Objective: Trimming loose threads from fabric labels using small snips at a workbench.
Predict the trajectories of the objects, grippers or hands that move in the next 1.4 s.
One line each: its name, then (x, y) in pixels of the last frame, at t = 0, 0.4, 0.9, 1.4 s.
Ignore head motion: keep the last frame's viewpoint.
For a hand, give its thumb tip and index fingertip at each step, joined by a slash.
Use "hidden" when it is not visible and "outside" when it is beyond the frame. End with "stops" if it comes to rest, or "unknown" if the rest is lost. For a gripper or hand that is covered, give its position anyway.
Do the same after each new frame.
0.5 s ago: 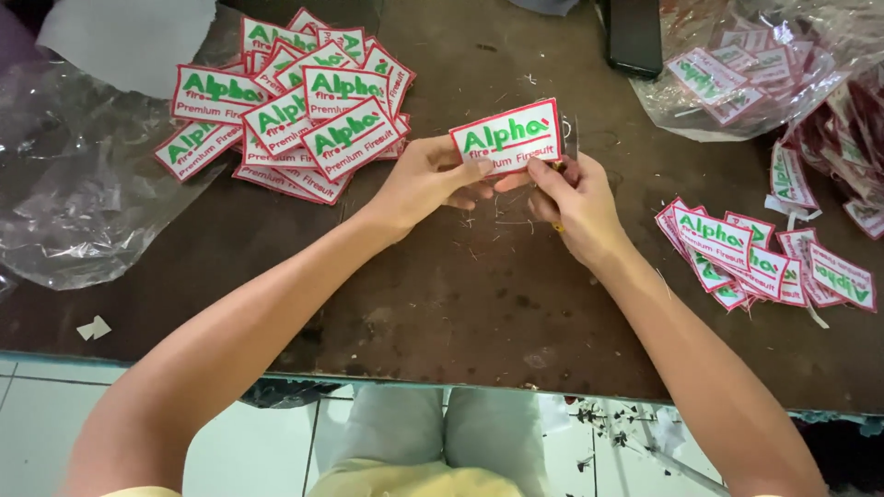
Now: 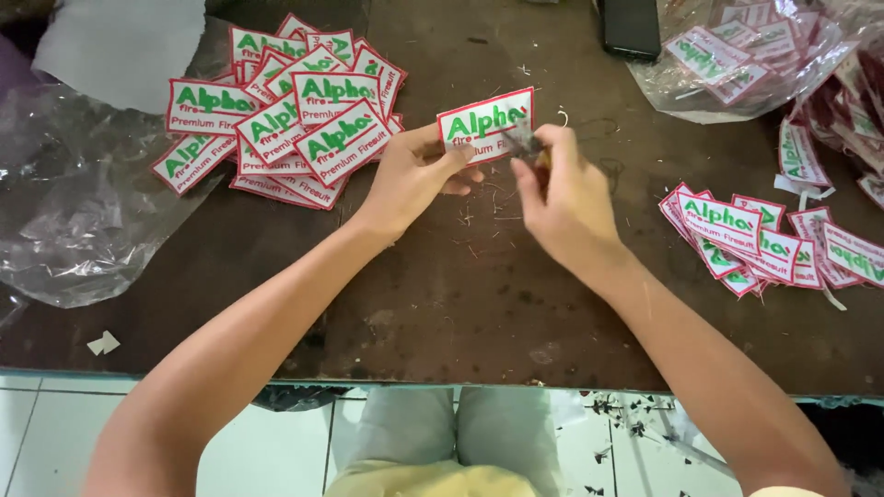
white Alpha fabric label with red border: (486, 127) (491, 129) (486, 122) (351, 109)
small yellow-handled thread snips: (532, 155) (517, 163) (530, 155) (557, 157)
left hand: (478, 148)/(481, 134) (473, 136)/(476, 126) (458, 118)/(470, 115) (326, 54)/(347, 38)
right hand: (514, 164)/(534, 138) (504, 178)/(522, 158) (514, 167)/(528, 154) (551, 182)/(581, 169)

